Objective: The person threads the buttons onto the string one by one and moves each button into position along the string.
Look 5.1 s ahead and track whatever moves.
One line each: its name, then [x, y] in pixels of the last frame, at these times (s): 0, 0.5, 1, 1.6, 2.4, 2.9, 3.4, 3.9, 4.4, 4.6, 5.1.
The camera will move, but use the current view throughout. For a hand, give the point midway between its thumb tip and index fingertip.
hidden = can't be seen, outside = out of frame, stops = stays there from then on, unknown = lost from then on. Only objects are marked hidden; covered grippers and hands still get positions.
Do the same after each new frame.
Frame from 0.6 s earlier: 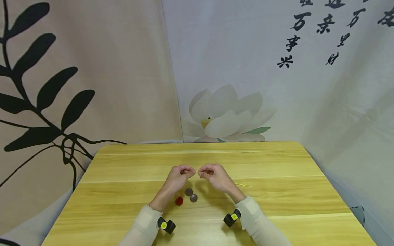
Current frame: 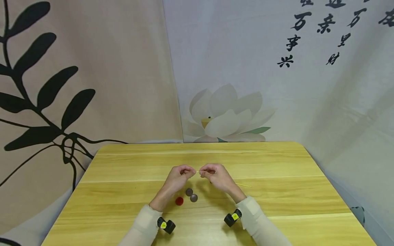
yellow string: [199, 172] [208, 176] [214, 179] stops
left hand: [191, 171] [188, 175] [187, 183] [185, 186] [186, 189] [185, 191] [185, 191] [185, 191] [184, 189] [184, 188] [185, 182]
right hand: [196, 173] [200, 172] [205, 170] stops

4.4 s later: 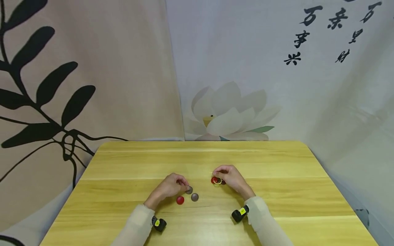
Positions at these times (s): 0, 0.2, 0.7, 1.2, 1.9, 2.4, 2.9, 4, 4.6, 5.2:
yellow string: [220, 181] [220, 181] [219, 179] [215, 178] [214, 177] [203, 171] [202, 172] [203, 172] [204, 173] [206, 172]
gray-brown round button: [189, 190] [190, 190] [191, 184] [191, 179] [194, 169] [196, 169] [198, 169] [200, 171] stops
left hand: [185, 189] [185, 187] [186, 181] [185, 178] [188, 168] [191, 167] [193, 168] [194, 170] stops
right hand: [209, 173] [209, 173] [208, 171] [205, 170] [202, 169] [200, 171] stops

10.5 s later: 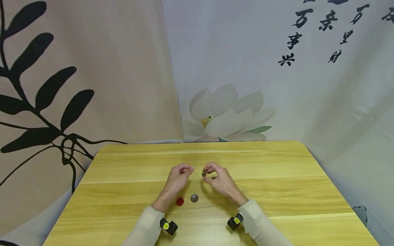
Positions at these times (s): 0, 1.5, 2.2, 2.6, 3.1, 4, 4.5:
gray-brown round button: [204, 174] [208, 178] [211, 179] stops
right hand: [200, 174] [204, 179] [207, 179] [208, 179] [208, 181] [206, 169] [198, 170]

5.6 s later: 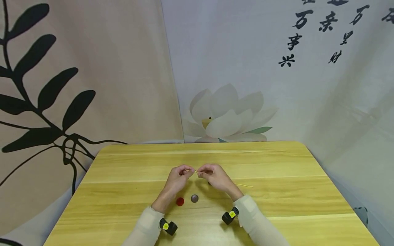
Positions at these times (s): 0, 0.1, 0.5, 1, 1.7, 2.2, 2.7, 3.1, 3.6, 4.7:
yellow string: [198, 172] [198, 171] [199, 172] [208, 175] [212, 178] stops
left hand: [190, 170] [191, 170] [190, 171] [182, 178] [178, 190] [178, 194] [178, 197] [177, 198] [177, 199] [176, 196]
right hand: [194, 173] [195, 173] [196, 172] [199, 171] [203, 171] [204, 172] stops

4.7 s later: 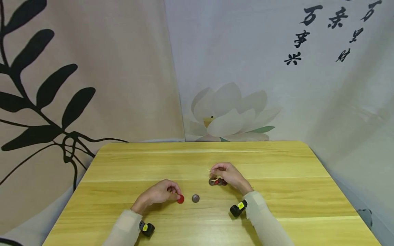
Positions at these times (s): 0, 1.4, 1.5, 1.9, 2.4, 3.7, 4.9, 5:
yellow string: [216, 179] [213, 178] [212, 178] [212, 178] [211, 178] [202, 171] stops
red round button: [180, 199] [184, 179] [183, 176] [185, 172] [188, 169] [196, 168] stops
left hand: [177, 196] [179, 178] [179, 175] [180, 171] [183, 168] [191, 167] stops
right hand: [208, 171] [204, 171] [204, 171] [203, 171] [203, 171] [200, 172] stops

